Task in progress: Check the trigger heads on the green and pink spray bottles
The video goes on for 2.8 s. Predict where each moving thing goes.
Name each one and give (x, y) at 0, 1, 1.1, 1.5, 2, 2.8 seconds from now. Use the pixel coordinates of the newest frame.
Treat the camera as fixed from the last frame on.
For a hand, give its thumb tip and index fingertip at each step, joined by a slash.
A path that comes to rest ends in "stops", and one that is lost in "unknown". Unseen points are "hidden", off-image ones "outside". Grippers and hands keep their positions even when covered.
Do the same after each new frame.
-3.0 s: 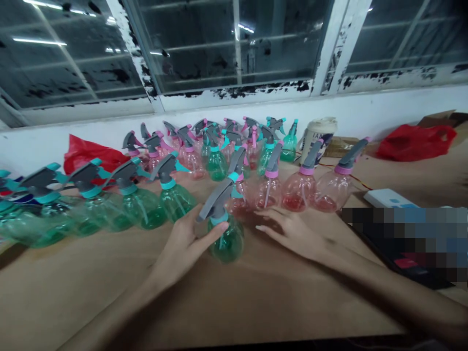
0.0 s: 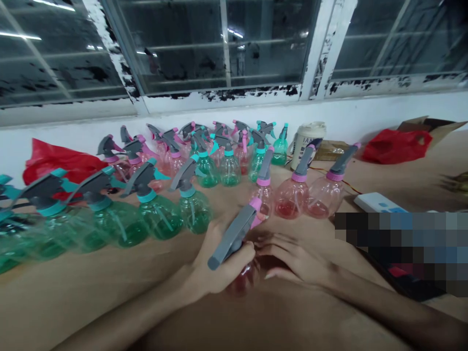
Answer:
right hand: (265, 277)/(256, 254) (268, 286)/(254, 253) (270, 296)/(252, 252) (270, 308)/(251, 248) (272, 293)/(254, 245) (271, 265)/(258, 246)

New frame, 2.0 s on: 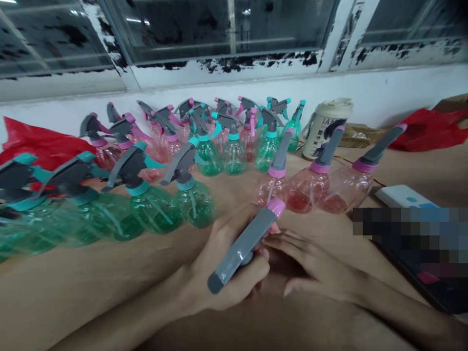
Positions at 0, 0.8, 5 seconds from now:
left hand: (263, 255)/(280, 238) (262, 245)/(270, 237) (263, 232)/(271, 233)
right hand: (283, 297)/(262, 242) (280, 264)/(266, 243) (281, 270)/(268, 231)

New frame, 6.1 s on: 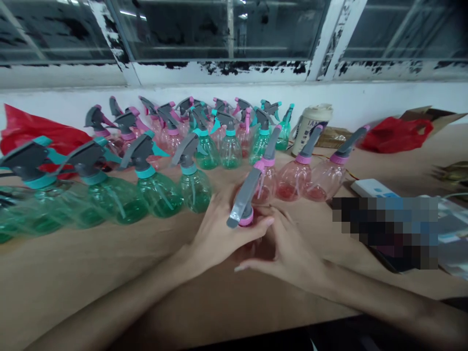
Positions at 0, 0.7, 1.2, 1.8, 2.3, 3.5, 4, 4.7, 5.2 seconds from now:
pink spray bottle: (246, 223) (232, 188) (231, 177) (229, 170) stops
pink spray bottle: (268, 170) (268, 170) (268, 170) (268, 170) (265, 171) (249, 223) (249, 220) (249, 216) (249, 214)
left hand: (267, 219)/(257, 190) (208, 264)/(215, 241) (223, 270)/(225, 242) (235, 258)/(237, 236) (241, 250)/(248, 239) (257, 203)/(270, 189) unknown
right hand: (241, 271)/(245, 210) (222, 213)/(241, 183) (222, 199)/(241, 173) (249, 188)/(260, 177) (255, 178)/(272, 160) (270, 237)/(265, 214) (264, 229)/(258, 211) (268, 230)/(260, 211) (270, 230)/(260, 212)

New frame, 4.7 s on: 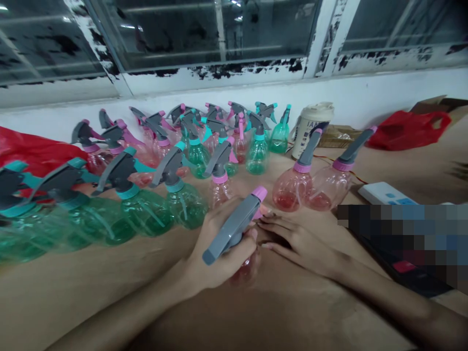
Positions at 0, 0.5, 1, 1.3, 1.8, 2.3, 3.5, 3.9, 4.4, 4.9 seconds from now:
right hand: (267, 247)/(258, 225) (269, 248)/(258, 226) (269, 244)/(259, 224) (268, 245)/(264, 220) stops

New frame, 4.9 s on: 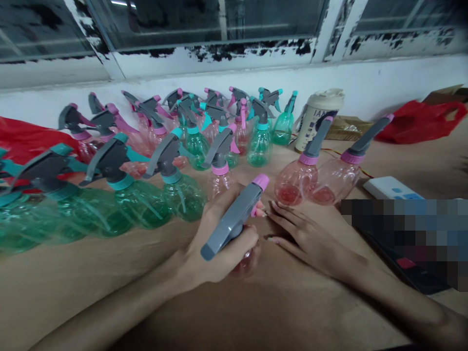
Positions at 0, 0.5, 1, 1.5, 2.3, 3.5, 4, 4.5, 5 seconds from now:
pink spray bottle: (238, 233) (238, 234) (238, 233) (236, 235) (245, 260) (267, 179) (260, 171) stops
left hand: (246, 228)/(254, 219) (248, 226)/(261, 209) (249, 224)/(262, 209) (250, 226)/(265, 211) (270, 243)/(279, 220) (233, 263)/(246, 254) (233, 264)/(247, 256) (231, 257)/(243, 250) (234, 253)/(244, 246)
right hand: (274, 239)/(268, 214) (274, 239)/(267, 213) (273, 240)/(267, 213) (273, 241)/(267, 213) (257, 324)/(255, 242) (261, 201)/(275, 180) (253, 190)/(269, 168) (315, 191)/(314, 182) (295, 174)/(309, 154)

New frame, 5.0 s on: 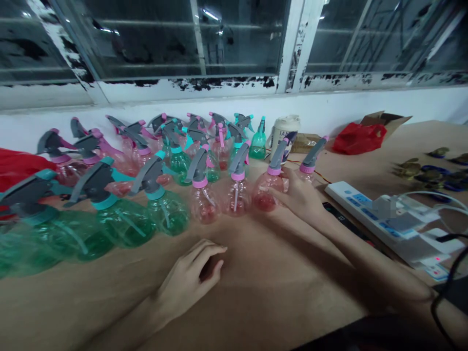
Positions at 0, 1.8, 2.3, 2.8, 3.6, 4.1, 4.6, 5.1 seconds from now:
pink spray bottle: (271, 180) (198, 265) (193, 252) (197, 249) (201, 246) (200, 244) (197, 242) (196, 241)
left hand: (217, 262)/(226, 254) (218, 241)/(224, 237) (218, 247)/(232, 235) unknown
right hand: (266, 185)/(277, 169) (248, 237)/(244, 231) (253, 227)/(252, 226) (254, 229)/(258, 208) (252, 242)/(252, 219) (252, 241)/(252, 219) (255, 235)/(251, 222) (255, 234)/(251, 223)

